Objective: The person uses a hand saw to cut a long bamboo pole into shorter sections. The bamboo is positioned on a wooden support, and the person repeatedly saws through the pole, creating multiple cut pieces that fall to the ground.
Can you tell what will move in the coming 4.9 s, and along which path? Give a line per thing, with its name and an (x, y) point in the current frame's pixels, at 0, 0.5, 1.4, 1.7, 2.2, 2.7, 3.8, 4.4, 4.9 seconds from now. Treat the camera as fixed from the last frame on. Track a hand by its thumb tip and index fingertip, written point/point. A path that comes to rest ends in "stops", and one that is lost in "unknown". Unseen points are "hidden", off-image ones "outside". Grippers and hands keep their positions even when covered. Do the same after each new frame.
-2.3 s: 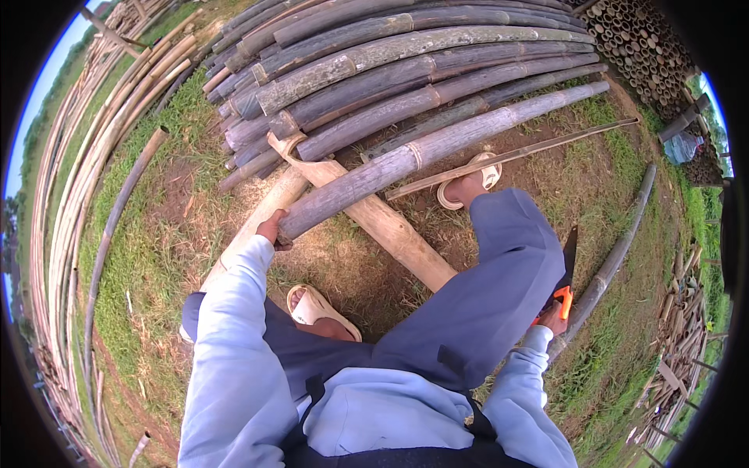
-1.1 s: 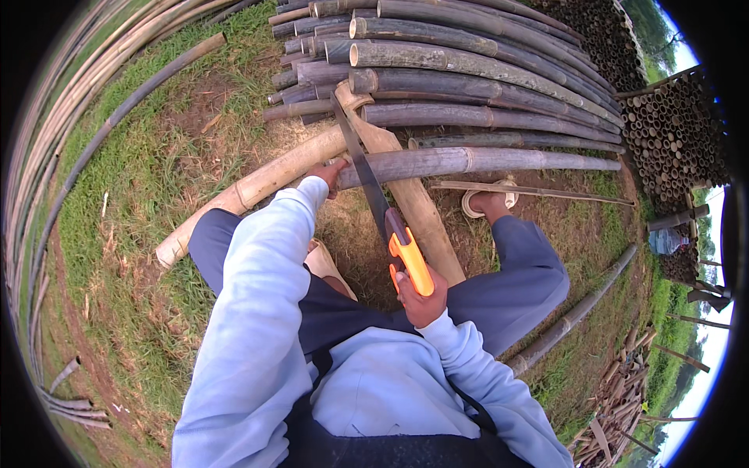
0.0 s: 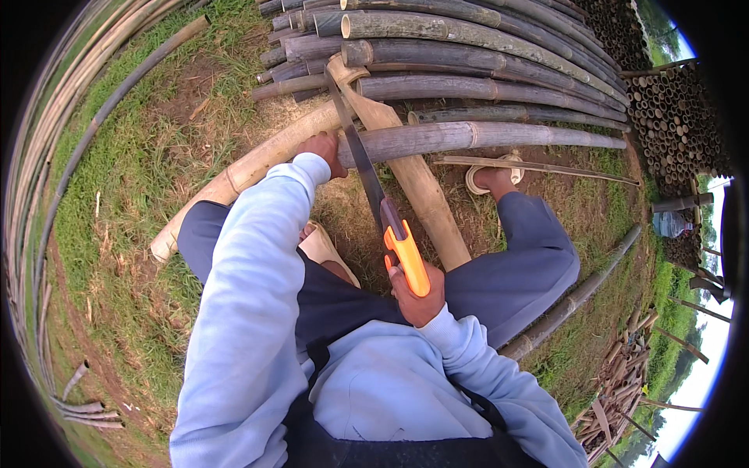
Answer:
hand saw with orange handle: (384, 211) (391, 225) (367, 159) (394, 228) (402, 230) (395, 225) (390, 219) (369, 169) (368, 158)
right hand: (395, 275)/(396, 273) (399, 282)/(397, 272) (373, 225)/(375, 227) (400, 287)/(403, 295) (409, 293)/(408, 294) (399, 281)/(401, 283) (396, 281)/(397, 272) (373, 230)/(377, 225) (373, 220)/(377, 222)

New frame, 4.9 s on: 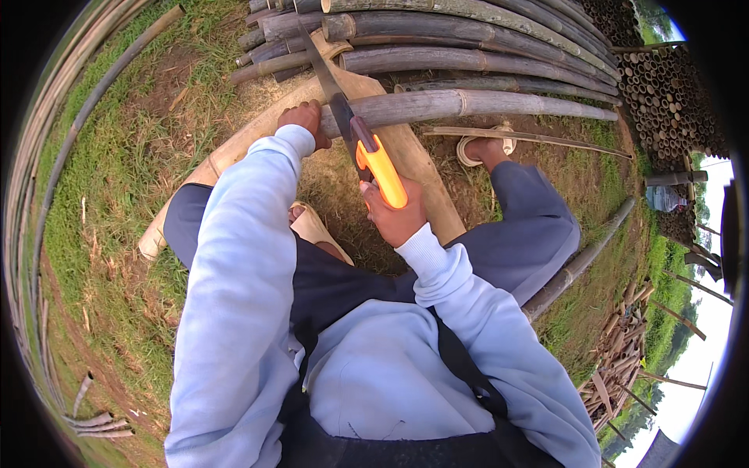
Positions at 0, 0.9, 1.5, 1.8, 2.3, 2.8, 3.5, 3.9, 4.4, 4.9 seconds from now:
hand saw with orange handle: (355, 131) (363, 145) (357, 148) (376, 178) (371, 168) (366, 159) (376, 179) (358, 137) (356, 144) (382, 191)
left hand: (325, 144)/(311, 115) (326, 141)/(313, 111) (325, 145)/(311, 115) (327, 145)/(310, 115) (327, 143)/(311, 115) (327, 141)/(311, 112) (326, 147)/(312, 117) (330, 144)/(313, 112) (308, 95)/(304, 112) (303, 109)/(309, 120)
right hand: (364, 195)/(368, 198) (370, 202)/(371, 205) (366, 217)/(372, 218) (389, 239)/(389, 232) (381, 230)/(384, 226) (379, 221)/(382, 221) (388, 246)/(387, 240) (366, 191)/(371, 193) (362, 206)/(364, 194) (398, 254)/(398, 249)

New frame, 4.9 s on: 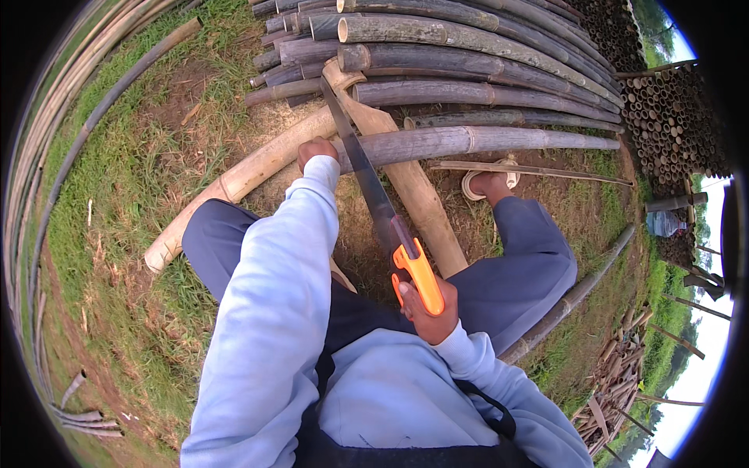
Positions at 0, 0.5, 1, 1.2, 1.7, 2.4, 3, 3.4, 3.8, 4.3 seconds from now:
hand saw with orange handle: (390, 228) (387, 225) (394, 243) (384, 220) (382, 222) (379, 209) (409, 266) (377, 196) (365, 158) (367, 170)
left hand: (314, 137)/(320, 148) (321, 144)/(317, 148) (319, 148)/(317, 146) (318, 149)/(313, 145) (315, 146)/(313, 143) (317, 148)/(312, 147) (320, 148)/(315, 145) (321, 140)/(315, 142) (311, 142)/(307, 140) (304, 127)/(304, 136)
right hand: (402, 289)/(403, 284) (393, 287)/(394, 281) (401, 303)/(401, 288) (387, 276)/(393, 275) (385, 281)/(389, 279) (382, 265)/(385, 258) (409, 312)/(407, 298) (385, 261)/(387, 258) (368, 221)/(373, 222) (363, 228)/(371, 225)

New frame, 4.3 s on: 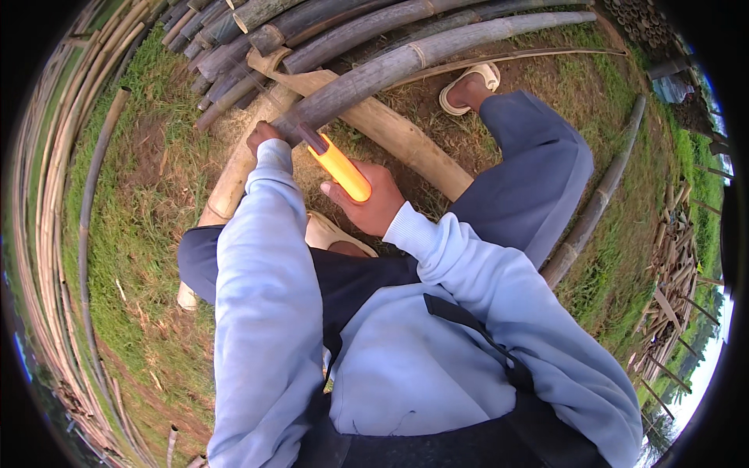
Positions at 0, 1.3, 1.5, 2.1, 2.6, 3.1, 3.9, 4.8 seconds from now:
hand saw with orange handle: (309, 136) (371, 195) (366, 197) (367, 188) (454, 129) (660, 163) (659, 169) (632, 151)
long gray-purple bamboo pole: (415, 56) (422, 56) (418, 58) (418, 58) (429, 51) (418, 57) (430, 71) (430, 63)
left hand: (260, 122)/(265, 129) (268, 125)/(273, 128) (263, 125)/(271, 132) (266, 128)/(273, 131) (272, 120)/(268, 124) (311, 154)/(280, 119) (322, 159)/(296, 151) (350, 131)/(318, 90)
right hand: (329, 194)/(339, 186) (396, 251)/(395, 238) (392, 248)/(397, 240) (401, 249)/(406, 240) (477, 246)/(485, 223) (648, 209)/(643, 217) (647, 216)/(643, 222) (612, 177)/(617, 174)

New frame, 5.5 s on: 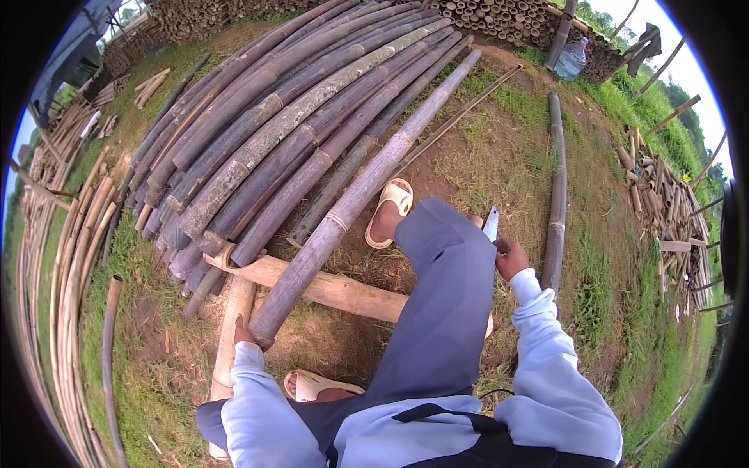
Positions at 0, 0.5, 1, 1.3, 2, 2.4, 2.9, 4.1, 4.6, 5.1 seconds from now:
hand saw with orange handle: (491, 225) hidden hidden hidden hidden hidden (490, 249) (535, 241) (508, 195) (329, 313)
long gray-purple bamboo pole: (339, 220) (350, 209) (381, 214) (361, 213) (269, 213) (279, 212) (320, 224) (341, 210) (359, 189) (355, 194)
left hand: (237, 312)/(253, 319) (223, 333)/(245, 325) (269, 363)/(283, 362) (245, 390)/(254, 379) (194, 370)/(200, 361) (208, 349)/(211, 344) (233, 335)/(241, 334) (243, 311)/(254, 314) (269, 280)/(283, 283) (272, 289)/(281, 295)
right hand: (489, 256)/(490, 249) (393, 144)/(409, 164) (395, 160)/(409, 172) (384, 152)/(388, 159) (303, 154)/(316, 147) (460, 211)/(463, 198) (466, 313)/(468, 300) (545, 270)/(547, 266) (523, 262)/(524, 256) (375, 348)/(373, 337)

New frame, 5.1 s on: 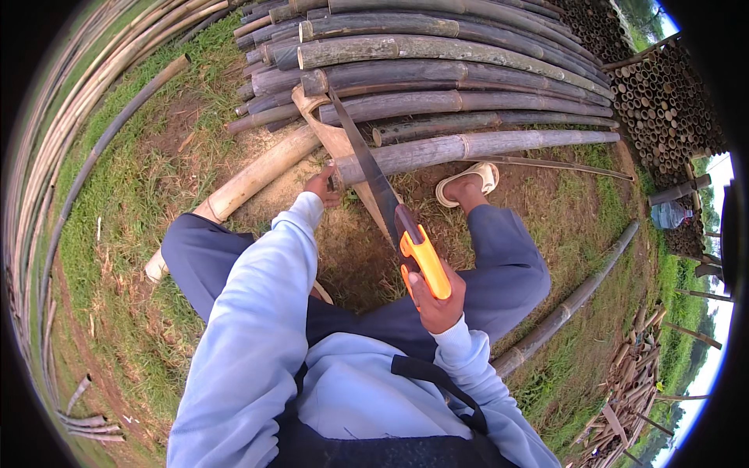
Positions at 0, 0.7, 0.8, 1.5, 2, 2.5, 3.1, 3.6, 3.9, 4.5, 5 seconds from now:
hand saw with orange handle: (398, 214) (379, 229) (378, 231) (380, 244) (386, 258) (390, 254) (340, 207) (343, 207) (361, 245) (351, 216) (380, 267)
long gray-purple bamboo pole: (462, 146) (457, 153) (458, 153) (456, 155) (459, 153) (459, 153) (445, 156) stops
left hand: (332, 160)/(329, 173) (334, 167)/(320, 177) (331, 169)/(318, 178) (317, 168)/(319, 182) (316, 167)/(317, 181) (313, 164)/(313, 179) (298, 170)/(298, 186) (301, 170)/(302, 184) (306, 177)/(307, 186) (307, 165)/(310, 176) (304, 166)/(307, 178)
right hand: (411, 275)/(414, 265) (391, 287)/(395, 274) (392, 291)/(395, 279) (387, 293)/(391, 281) (391, 301)/(394, 288) (397, 300)/(399, 285) (349, 267)/(356, 262) (352, 269)/(358, 267) (368, 301)/(372, 296) (359, 271)/(364, 270) (392, 331)/(392, 323)

